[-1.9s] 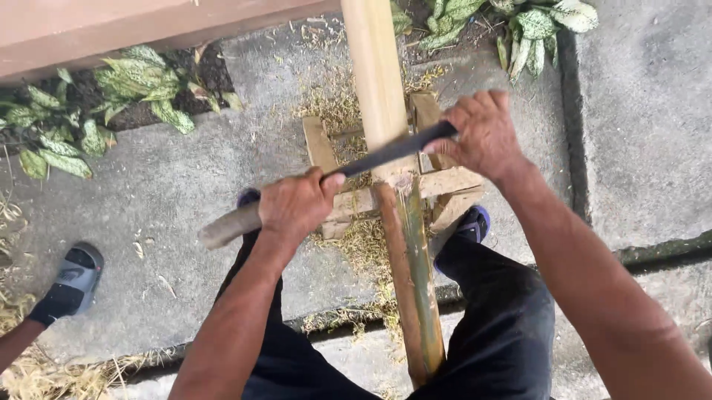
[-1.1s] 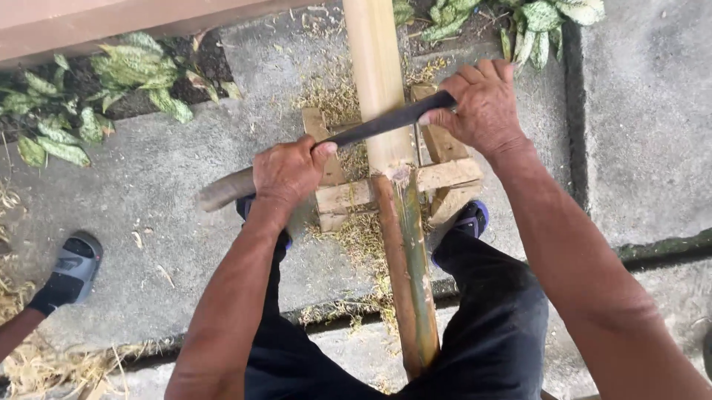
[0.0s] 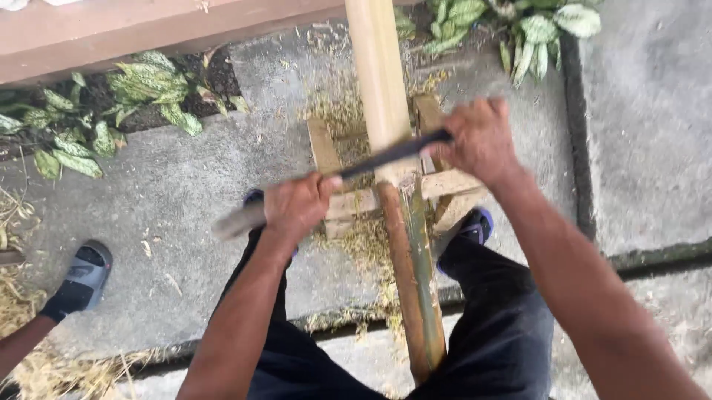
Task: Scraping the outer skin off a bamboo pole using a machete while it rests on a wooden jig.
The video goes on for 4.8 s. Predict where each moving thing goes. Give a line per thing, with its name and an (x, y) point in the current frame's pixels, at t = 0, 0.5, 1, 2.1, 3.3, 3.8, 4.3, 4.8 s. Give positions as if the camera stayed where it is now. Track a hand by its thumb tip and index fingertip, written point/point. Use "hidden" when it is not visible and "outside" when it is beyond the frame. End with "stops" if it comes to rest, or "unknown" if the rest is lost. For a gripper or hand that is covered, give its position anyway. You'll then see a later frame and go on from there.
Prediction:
machete with wooden handle: (352, 171) (354, 191) (352, 174) (348, 162) (328, 218) (287, 262) (306, 264) (307, 280)
bamboo pole: (397, 172) (397, 172) (397, 172) (397, 172) (416, 164) (396, 170) (395, 172) (395, 180)
left hand: (335, 176)/(320, 190) (339, 189)/(318, 201) (340, 183)/(315, 195) (348, 174)/(315, 191) (352, 234)/(339, 238) (308, 271)/(302, 275) (325, 263)/(321, 269) (320, 272)/(320, 273)
right hand: (423, 149)/(443, 136) (427, 160)/(443, 138) (428, 162)/(443, 147) (419, 157)/(427, 147) (395, 261)/(426, 206) (394, 282)/(410, 242) (391, 273)/(428, 238) (399, 275)/(436, 239)

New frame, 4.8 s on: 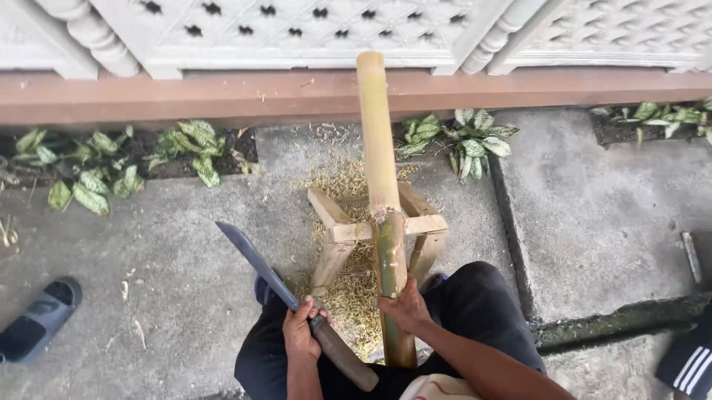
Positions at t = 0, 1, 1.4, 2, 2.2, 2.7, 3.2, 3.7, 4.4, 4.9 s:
machete with wooden handle: (294, 304) (282, 317) (291, 307) (341, 254) (345, 247) (352, 199) (332, 149) (338, 269) (317, 224) (322, 249)
bamboo pole: (386, 213) (362, 209) stops
left hand: (308, 296)/(306, 300) (306, 312)/(296, 315) (311, 306)/(302, 305) (320, 286)/(306, 276) (313, 272)/(299, 253) (319, 244)/(309, 230) (315, 211)/(308, 206) (293, 267)/(284, 258) (280, 247)/(268, 237) (279, 261)/(271, 247)
right hand: (377, 302)/(405, 277) (467, 266)/(479, 248) (455, 260)/(466, 242) (456, 263)/(469, 248) (460, 268)/(476, 253) (463, 272)/(476, 261) (463, 270)/(477, 259) (462, 269)/(476, 258) (463, 274)/(475, 265) (464, 275)/(477, 265)

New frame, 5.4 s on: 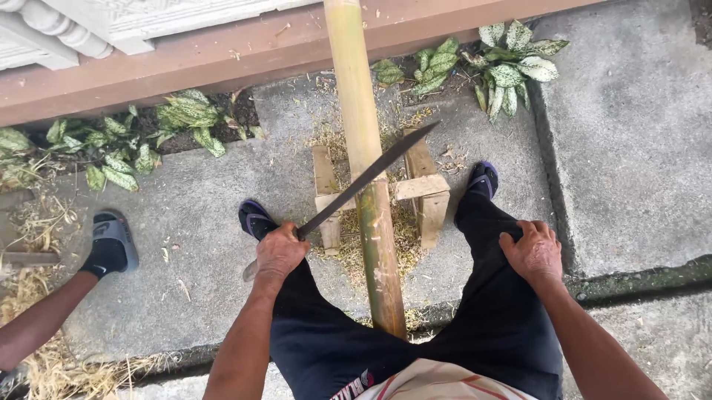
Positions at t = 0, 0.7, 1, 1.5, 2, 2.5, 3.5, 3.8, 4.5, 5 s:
machete with wooden handle: (338, 202) (330, 197) (326, 199) (316, 140) (349, 222) (351, 226) (343, 219) (342, 226) (341, 213) (336, 238)
left hand: (306, 241)/(295, 230) (292, 205)/(289, 200) (286, 204)/(284, 205) (285, 204)/(271, 193) (311, 245)/(303, 239) (317, 249)/(310, 248) (306, 249)/(302, 245) (298, 245)/(296, 245) (298, 233)/(292, 231) (292, 233)/(289, 233)
right hand: (503, 236)/(521, 222) (502, 240)/(519, 226) (502, 239)/(518, 226) (503, 236)/(519, 222) (426, 205)/(427, 169) (421, 173)/(430, 175) (409, 178)/(421, 178) (424, 185)/(420, 179) (418, 189)/(426, 194) (426, 203)/(424, 198)

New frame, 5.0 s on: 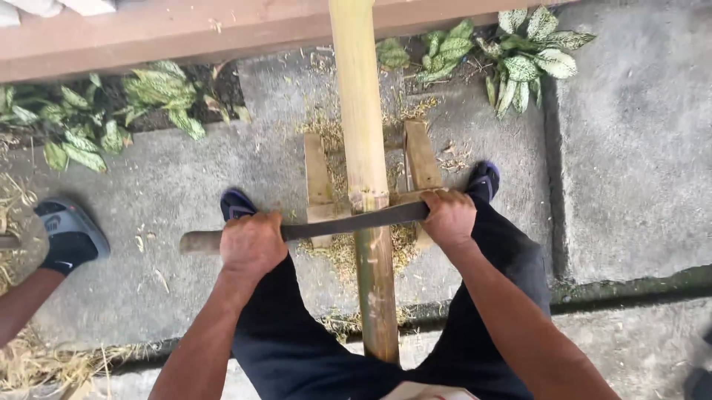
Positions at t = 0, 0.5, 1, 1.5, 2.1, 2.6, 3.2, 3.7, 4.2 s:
machete with wooden handle: (325, 228) (329, 228) (331, 213) (339, 182) (356, 219) (350, 200) (344, 219) (328, 202) (237, 302)
left hand: (275, 220)/(272, 219) (281, 213)/(279, 209) (280, 214)/(275, 217) (290, 213)/(287, 209) (309, 242)/(302, 236) (313, 246)/(307, 240) (291, 229)/(288, 226) (311, 273)/(295, 261) (300, 336)/(293, 325)
right hand: (427, 197)/(424, 191) (429, 197)/(428, 196) (435, 177)/(433, 180) (441, 164)/(443, 169) (434, 164)/(438, 169) (420, 179)/(432, 162) (438, 174)/(438, 177) (393, 231)/(420, 184) (365, 286)/(392, 249)

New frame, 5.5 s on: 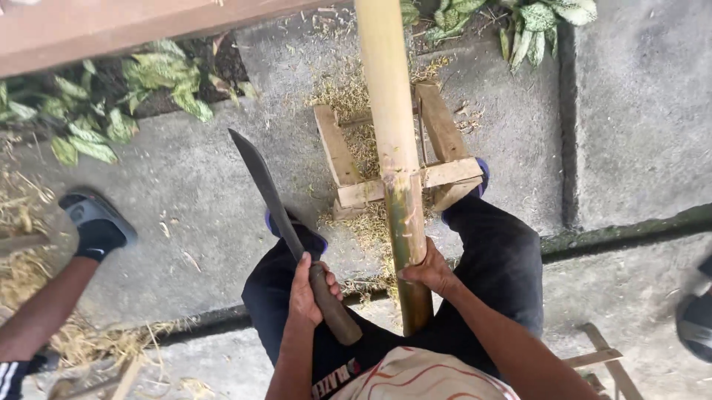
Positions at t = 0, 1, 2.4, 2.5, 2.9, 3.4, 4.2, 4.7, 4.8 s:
machete with wooden handle: (294, 242) (351, 205) (357, 155) (352, 154) (356, 161) (354, 151) (368, 160) (371, 166) (369, 161)
wooden sawhorse jig: (404, 181) (419, 178) (403, 182) stops
left hand: (307, 254)/(322, 267) (347, 259)/(348, 258) (345, 167)/(322, 178) (342, 164)/(320, 178) (344, 162)/(321, 173) (352, 160)/(327, 175) (355, 161)/(330, 169) (355, 168)/(331, 178) (357, 170)/(333, 180)
right hand: (399, 273)/(411, 236) (421, 200)/(438, 165) (439, 141)/(451, 119) (438, 147)/(448, 123) (443, 147)/(456, 127) (447, 151)/(455, 132) (453, 145)/(466, 117) (449, 145)/(465, 127) (452, 140)/(467, 126)

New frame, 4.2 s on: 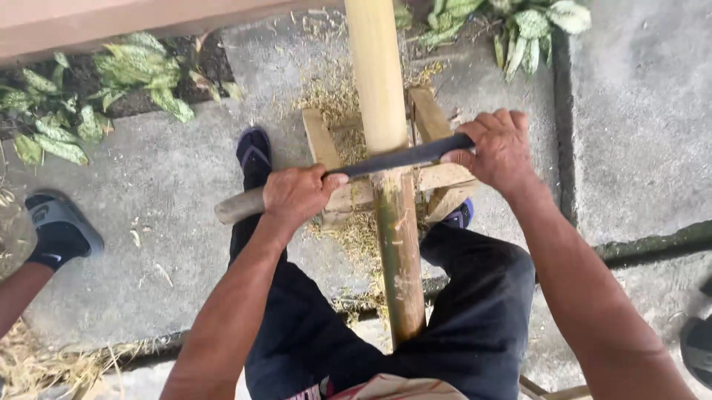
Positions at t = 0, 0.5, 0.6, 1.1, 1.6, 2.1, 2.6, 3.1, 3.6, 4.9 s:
machete with wooden handle: (358, 169) (362, 175) (360, 169) (356, 164) (348, 163) (354, 171) (344, 161) (335, 144) (337, 162) (343, 216)
left hand: (345, 169)/(320, 177) (345, 176)/(321, 186) (347, 178)/(323, 188) (334, 173)/(316, 188) (334, 188)/(318, 197) (333, 181)/(312, 190) (327, 175)/(308, 186) (320, 168)/(298, 184) (322, 180)/(299, 189) (317, 214)/(301, 225)
right hand: (444, 155)/(457, 128) (440, 155)/(456, 138) (442, 151)/(458, 137) (433, 150)/(446, 127) (422, 149)/(429, 130) (422, 146)/(440, 131) (420, 144)/(430, 129) (414, 137)/(427, 117) (416, 154)/(426, 138) (414, 193)/(423, 163)

